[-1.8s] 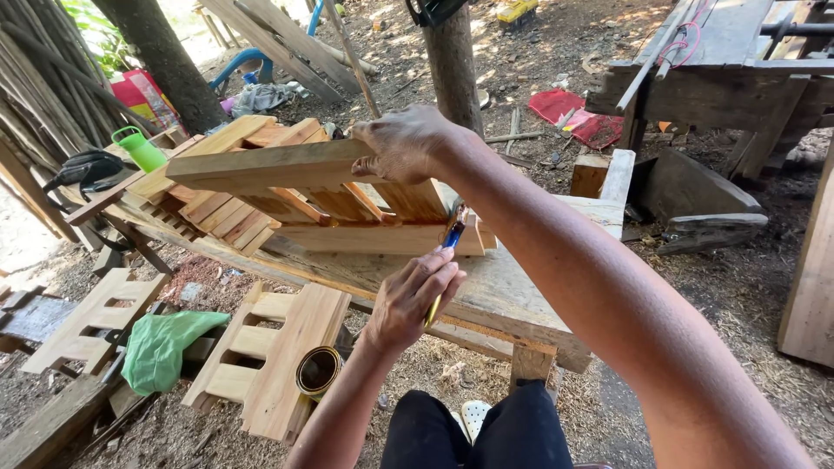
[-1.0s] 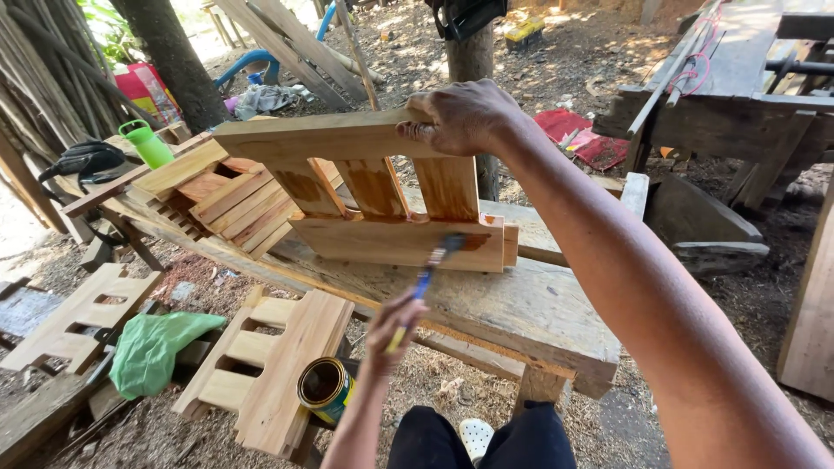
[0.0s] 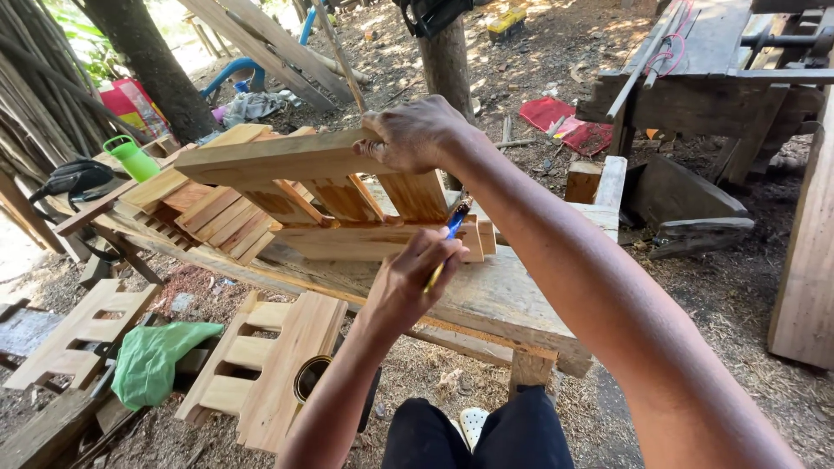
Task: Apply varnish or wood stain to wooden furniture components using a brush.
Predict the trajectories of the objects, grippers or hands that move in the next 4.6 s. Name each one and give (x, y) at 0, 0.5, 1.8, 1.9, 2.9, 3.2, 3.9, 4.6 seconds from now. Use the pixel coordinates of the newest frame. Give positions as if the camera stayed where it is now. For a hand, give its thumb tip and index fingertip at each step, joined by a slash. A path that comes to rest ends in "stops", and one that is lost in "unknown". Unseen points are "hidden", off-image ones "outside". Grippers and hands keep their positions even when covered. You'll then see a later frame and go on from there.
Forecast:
blue and yellow paintbrush: (452, 231) (456, 234) (450, 231) (454, 235) (468, 240) (481, 254) (489, 248) (482, 278)
left hand: (458, 252)/(463, 251) (468, 250)/(461, 248) (460, 252)/(457, 248) (466, 256)/(464, 247) (524, 281)/(526, 265) (543, 279)/(529, 277) (544, 270)/(535, 272) (545, 316)/(524, 316)
right hand: (355, 152)/(371, 130) (353, 151)/(375, 135) (361, 134)/(374, 134) (360, 139)/(373, 129) (360, 140)/(367, 121) stops

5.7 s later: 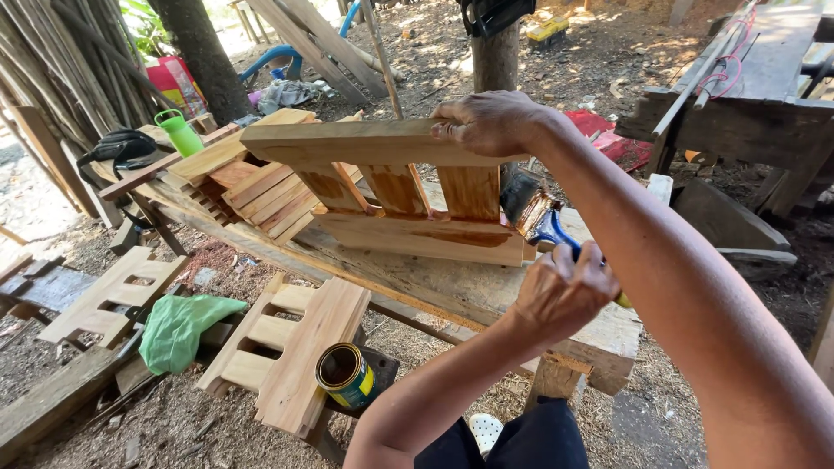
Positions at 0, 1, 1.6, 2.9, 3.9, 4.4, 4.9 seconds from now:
blue and yellow paintbrush: (556, 234) (523, 231) (496, 233) (448, 297) (292, 260) (369, 265) (483, 295)
left hand: (605, 267)/(606, 258) (531, 254)/(544, 241) (497, 248)/(506, 235) (454, 323)/(454, 326) (300, 280)/(292, 269) (372, 291)/(377, 285) (477, 318)/(479, 310)
right hand: (431, 132)/(434, 114) (434, 131)/(436, 114) (430, 125)/(443, 105) (447, 107)/(465, 90) (445, 109)/(453, 90) (440, 95)/(464, 102) (441, 97)/(456, 87)

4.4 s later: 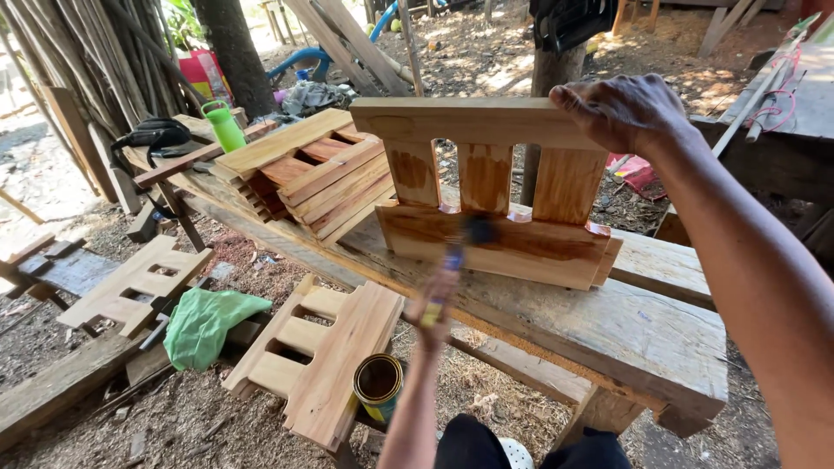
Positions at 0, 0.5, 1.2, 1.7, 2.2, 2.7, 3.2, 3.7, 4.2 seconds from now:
blue and yellow paintbrush: (451, 264) (576, 306) (547, 290) (359, 331) (332, 269) (340, 382) (344, 403) stops
slatted wooden panel: (485, 185) (492, 178) (491, 178) (486, 189) (479, 225) (470, 294) (454, 311) (459, 319) (458, 325)
left hand: (453, 292)/(460, 287) (568, 330)/(572, 322) (542, 303)/(542, 303) (343, 325)/(355, 309) (352, 251)/(364, 262) (327, 284)/(344, 318) (326, 323)/(328, 322) (332, 329)/(336, 345) (332, 342)/(326, 346)
right hand: (565, 89)/(577, 100) (561, 92)/(567, 85) (564, 89)/(572, 80) (555, 153)/(571, 111) (552, 236)/(560, 193) (548, 361)/(532, 317) (547, 450)/(554, 395) (667, 345)/(633, 355) (629, 287)/(620, 296)

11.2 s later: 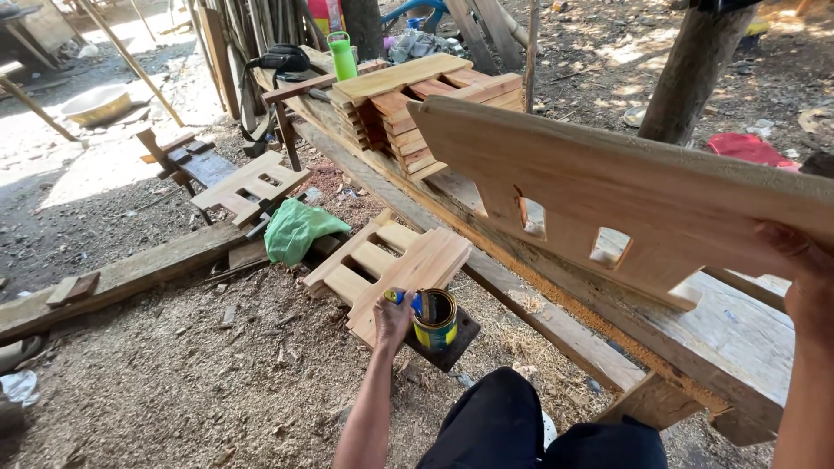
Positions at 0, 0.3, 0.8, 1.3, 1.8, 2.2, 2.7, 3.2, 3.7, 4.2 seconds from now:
blue and yellow paintbrush: (414, 302) (415, 309) (416, 311) (384, 346) (368, 273) (554, 292) (712, 343) (533, 279) (780, 347) (664, 305)
slatted wooden panel: (580, 202) (580, 203) (579, 205) (605, 211) (599, 228) (625, 239) (564, 229) (598, 239) (587, 221) (552, 205)
left hand: (412, 292)/(412, 296) (412, 298)/(413, 302) (415, 304)/(411, 309) (366, 348)/(375, 346) (334, 278)/(344, 280) (511, 319)/(512, 325) (678, 377)/(647, 365) (513, 306)/(502, 323) (750, 369)/(726, 380) (638, 334)/(621, 343)
right hand: (762, 233)/(771, 223) (761, 224)/(766, 213) (748, 225)/(753, 212) (783, 227)/(782, 213) (747, 247)/(782, 221) (730, 271)/(756, 241) (710, 279)/(735, 245) (708, 278)/(731, 246) (733, 266)/(751, 238) (722, 261)/(743, 235)

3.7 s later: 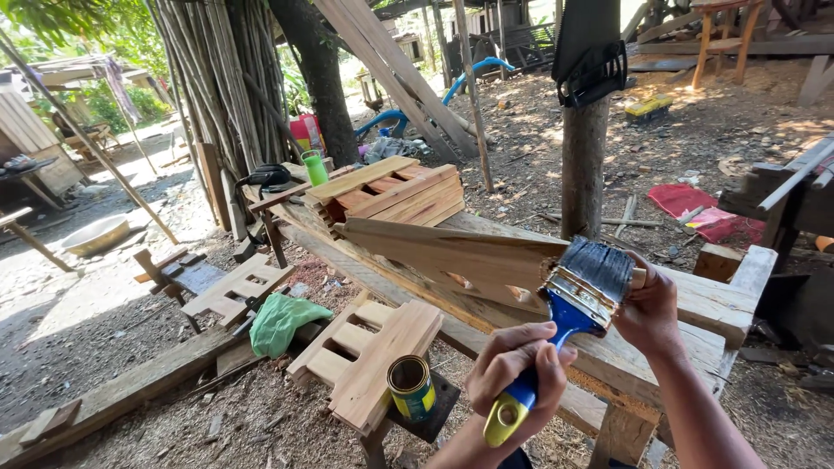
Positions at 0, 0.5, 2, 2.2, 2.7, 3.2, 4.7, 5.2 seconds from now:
blue and yellow paintbrush: (563, 323) (485, 306) (400, 241) (405, 240) (431, 218) (327, 222) (310, 193) (249, 274)
slatted wooden panel: (485, 264) (455, 256) (493, 264) (491, 262) (498, 255) (496, 244) (495, 250) hidden
left hand: (548, 342)/(538, 354) (468, 327)/(465, 338) (385, 230)/(390, 241) (383, 224)/(388, 236) (428, 203)/(432, 213) (319, 209)/(327, 217) (273, 173)/(284, 181) (227, 272)/(239, 281)
right hand: (594, 284)/(600, 261) (583, 281)/(594, 259) (585, 267)/(598, 244) (586, 264)/(599, 242) (590, 255)/(603, 235) (589, 247)/(603, 229) (605, 242)/(609, 232) unknown

